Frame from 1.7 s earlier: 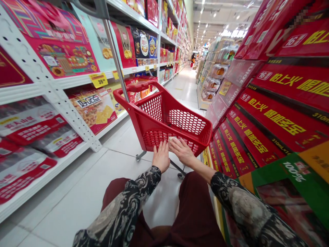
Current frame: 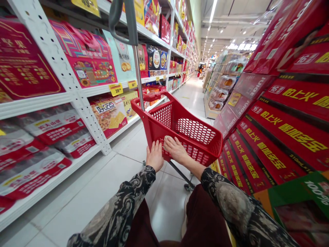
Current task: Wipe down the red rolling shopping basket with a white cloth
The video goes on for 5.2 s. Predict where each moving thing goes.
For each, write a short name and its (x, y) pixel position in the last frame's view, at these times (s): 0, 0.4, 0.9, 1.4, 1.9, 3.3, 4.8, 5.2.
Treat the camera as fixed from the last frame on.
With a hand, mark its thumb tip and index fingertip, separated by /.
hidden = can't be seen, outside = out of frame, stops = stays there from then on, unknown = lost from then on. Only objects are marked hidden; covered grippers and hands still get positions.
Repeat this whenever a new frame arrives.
red rolling shopping basket: (175, 130) (175, 130) (175, 130) (175, 130) (174, 131) (174, 144) (178, 159) (179, 162)
white cloth: hidden hidden (156, 124) (160, 126) (168, 132) (183, 152) (119, 85) (123, 111)
left hand: (161, 156)/(161, 143) (153, 149)/(153, 136) (150, 144)/(150, 132) (152, 136)/(154, 124) (162, 132)/(164, 123) (170, 155)/(168, 144) (148, 141)/(152, 124) (126, 139)/(134, 129)
right hand: (168, 149)/(163, 144) (165, 144)/(160, 139) (156, 135)/(152, 131) (163, 130)/(160, 124) (173, 136)/(169, 129) (190, 158)/(188, 147) (132, 109)/(119, 95) (136, 128)/(121, 117)

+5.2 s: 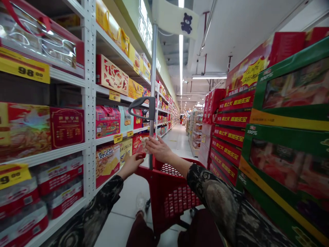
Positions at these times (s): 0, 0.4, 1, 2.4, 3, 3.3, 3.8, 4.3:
white cloth: (145, 144) (144, 159) (145, 164) (148, 183) (146, 178) (148, 189) (147, 195) (145, 177)
left hand: (143, 159)/(145, 155) (138, 169)/(139, 157) (137, 177)/(141, 163) (138, 186)/(133, 171) (141, 191)/(136, 177) (139, 193)/(134, 179) (138, 193)/(133, 179) (141, 189)/(137, 176)
right hand: (150, 150)/(144, 147) (151, 165)/(144, 163) (149, 170)/(143, 166) (150, 194)/(146, 189) (148, 187)/(145, 183) (149, 194)/(145, 188) (147, 200)/(145, 196) (146, 187)/(143, 183)

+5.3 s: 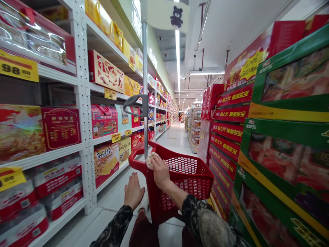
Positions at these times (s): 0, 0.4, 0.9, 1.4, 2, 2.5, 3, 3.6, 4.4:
red rolling shopping basket: (172, 178) (172, 178) (172, 178) (172, 177) (172, 178) (175, 176) (178, 174) (179, 175) (176, 173)
white cloth: (151, 161) (162, 166) (151, 167) (167, 171) (156, 168) (163, 169) (174, 166) (173, 167) (171, 162)
left hand: (141, 187)/(136, 173) (142, 189)/(138, 174) (144, 182)/(141, 168) (138, 170)/(142, 160) (147, 176)/(148, 164) (151, 178)/(153, 165) (157, 172)/(157, 160) (158, 172)/(159, 164) (164, 173)/(163, 166)
right hand: (153, 168)/(149, 161) (167, 174)/(163, 166) (153, 175)/(148, 167) (172, 178)/(168, 170) (158, 174)/(156, 165) (168, 173)/(164, 164) (178, 172)/(175, 163) (175, 170)/(171, 162) (174, 168)/(168, 164)

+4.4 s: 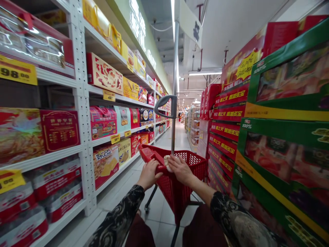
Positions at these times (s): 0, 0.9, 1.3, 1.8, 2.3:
red rolling shopping basket: (174, 173) (170, 175) stops
white cloth: (168, 162) (178, 164) (179, 164) (171, 162) (181, 161)
left hand: (161, 173)/(160, 166) (167, 169)/(165, 162) (175, 169)/(171, 160) (166, 175)/(166, 159) (159, 175)/(158, 159)
right hand: (171, 168)/(165, 164) (183, 167)/(177, 162) (182, 165)/(178, 162) (173, 166)/(169, 161) (182, 163)/(179, 159)

